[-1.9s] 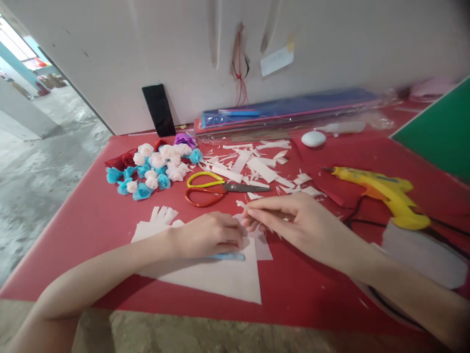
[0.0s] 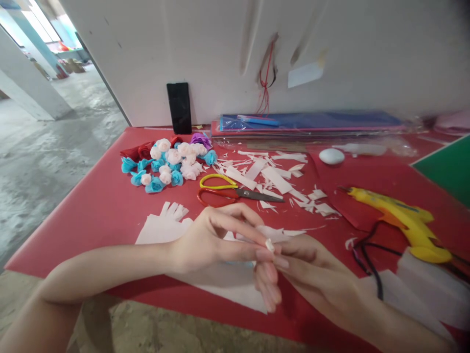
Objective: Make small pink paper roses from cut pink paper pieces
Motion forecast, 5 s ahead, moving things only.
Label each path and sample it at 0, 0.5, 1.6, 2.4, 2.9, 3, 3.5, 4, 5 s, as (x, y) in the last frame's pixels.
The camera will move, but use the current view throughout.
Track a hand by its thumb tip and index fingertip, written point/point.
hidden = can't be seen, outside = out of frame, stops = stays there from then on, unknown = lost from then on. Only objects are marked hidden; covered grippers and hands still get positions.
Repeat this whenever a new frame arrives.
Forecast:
pink paper rosebud on thin stem: (270, 245) (269, 250) (270, 239) (264, 238) (263, 239) (263, 239) (264, 237) (271, 238) (265, 244)
rounded pink paper petal: hidden hidden (267, 228) (263, 235) (266, 237) (266, 237) (269, 236) (274, 238) (267, 250)
left hand: (270, 258)/(278, 254) (273, 261)/(284, 252) (263, 229)/(263, 211) (258, 242)/(266, 241) (263, 249)/(264, 244) (262, 248)/(263, 243) (257, 240)/(264, 238) (261, 245)/(275, 241) (259, 258)/(273, 245)
right hand: (264, 255)/(269, 291) (283, 257)/(263, 269) (275, 244)/(261, 253) (269, 244)/(265, 272) (262, 242)/(256, 232) (261, 242)/(258, 234) (265, 246)/(261, 251) (265, 249)/(261, 248) (259, 252)/(259, 267)

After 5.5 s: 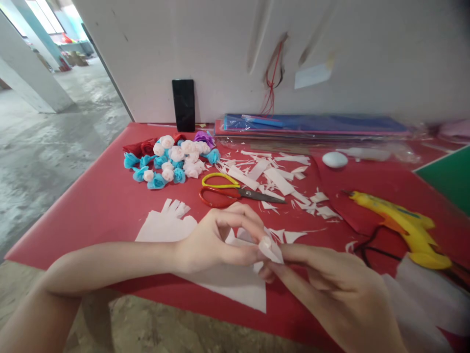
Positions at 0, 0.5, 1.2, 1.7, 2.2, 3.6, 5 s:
pink paper rosebud on thin stem: (268, 246) (267, 249) (276, 252) (276, 255) (278, 256) (267, 281) (270, 284)
rounded pink paper petal: (271, 251) (270, 253) (279, 252) (277, 254) (279, 257) (269, 283) (272, 285)
left hand: (264, 258)/(274, 253) (267, 260)/(270, 260) (269, 252)/(268, 247) (249, 243)/(256, 257) (265, 246)/(265, 249) (272, 272)/(252, 276) (270, 280)/(255, 284)
right hand: (268, 259)/(261, 266) (272, 261)/(264, 268) (284, 262)/(275, 287) (281, 267)/(267, 274) (283, 264)/(265, 279) (278, 274)/(263, 300) (266, 283)/(268, 316)

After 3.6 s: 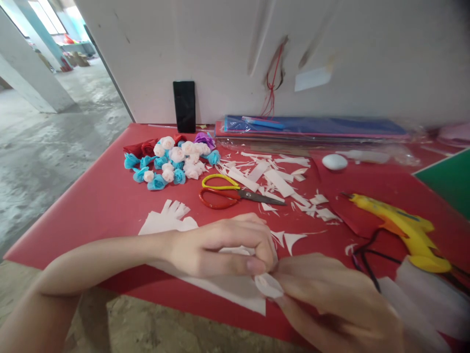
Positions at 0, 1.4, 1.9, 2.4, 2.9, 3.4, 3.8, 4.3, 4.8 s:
pink paper rosebud on thin stem: (267, 283) (270, 286) (273, 279) (272, 277) (270, 280) (271, 282) (270, 273) (270, 275) (269, 277)
rounded pink paper petal: (269, 285) (271, 288) (275, 280) (273, 278) (268, 278) (269, 280) (268, 271) (270, 275) (269, 277)
left hand: (272, 274)/(252, 278) (270, 282)/(255, 286) (277, 305)/(268, 279) (283, 300)/(270, 276) (281, 287)/(269, 279) (273, 284)/(265, 276) (270, 269)/(266, 271) (269, 272)/(261, 270) (267, 270)/(261, 272)
right hand: (278, 277)/(263, 303) (266, 285)/(268, 319) (275, 279)/(277, 319) unknown

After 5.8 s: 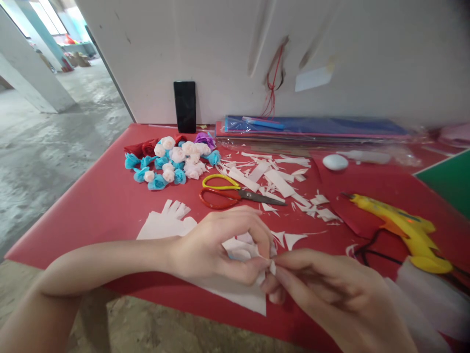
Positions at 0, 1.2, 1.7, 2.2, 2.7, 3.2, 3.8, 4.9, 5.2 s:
pink paper rosebud on thin stem: (272, 267) (269, 258) (266, 257) (271, 263) (279, 259) (277, 261) (278, 263) (272, 259) (272, 259)
rounded pink paper petal: (272, 267) hidden hidden hidden (274, 254) (274, 255) (274, 256) (268, 256) (269, 256)
left hand: (270, 265)/(263, 263) (267, 268)/(268, 247) (272, 268)/(273, 246) (271, 267)/(278, 254) (267, 252)/(263, 242) (261, 243)/(261, 244) (263, 244)/(258, 241) (254, 241)/(250, 248) (255, 246)/(251, 252)
right hand: (268, 268)/(269, 281) (265, 263)/(269, 281) (267, 271)/(272, 283) (260, 267)/(266, 275) (281, 272)/(282, 276) (280, 269)/(279, 274) (279, 272)/(279, 278) (273, 269)/(271, 275) (274, 269)/(272, 277)

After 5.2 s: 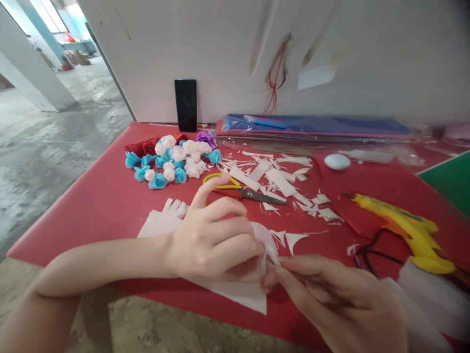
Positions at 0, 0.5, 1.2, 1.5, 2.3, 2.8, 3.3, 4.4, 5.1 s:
left hand: (256, 245)/(253, 252) (259, 248)/(247, 255) (264, 248)/(261, 249) (260, 246)/(260, 247) (281, 256)/(277, 249) (284, 260)/(283, 254) (271, 234)/(287, 264) (271, 242)/(284, 271) (268, 239)/(279, 259)
right hand: (275, 268)/(273, 277) (275, 269)/(273, 274) (274, 266)/(268, 272) (273, 266)/(265, 272) (281, 268)/(275, 275) (278, 267)/(275, 276) (277, 261)/(280, 269) (277, 262)/(281, 283) (276, 262)/(277, 276)

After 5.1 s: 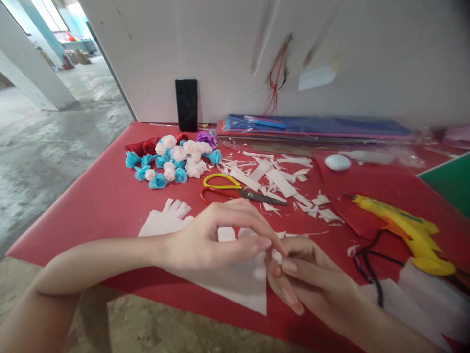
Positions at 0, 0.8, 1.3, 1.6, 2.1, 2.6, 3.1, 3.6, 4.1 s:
pink paper rosebud on thin stem: (277, 256) (269, 243) (262, 240) (264, 252) (263, 271) (274, 242) (273, 216) stops
left hand: (270, 240)/(280, 259) (276, 251)/(274, 247) (266, 245)/(262, 247) (268, 255)/(264, 257) (267, 279)/(269, 290) (268, 248)/(269, 244) (246, 254)/(255, 257) unknown
right hand: (277, 262)/(278, 277) (266, 253)/(265, 262) (266, 251)/(265, 256) (270, 246)/(268, 268) (269, 282)/(272, 302) (272, 255)/(278, 272) (275, 228)/(277, 233) stops

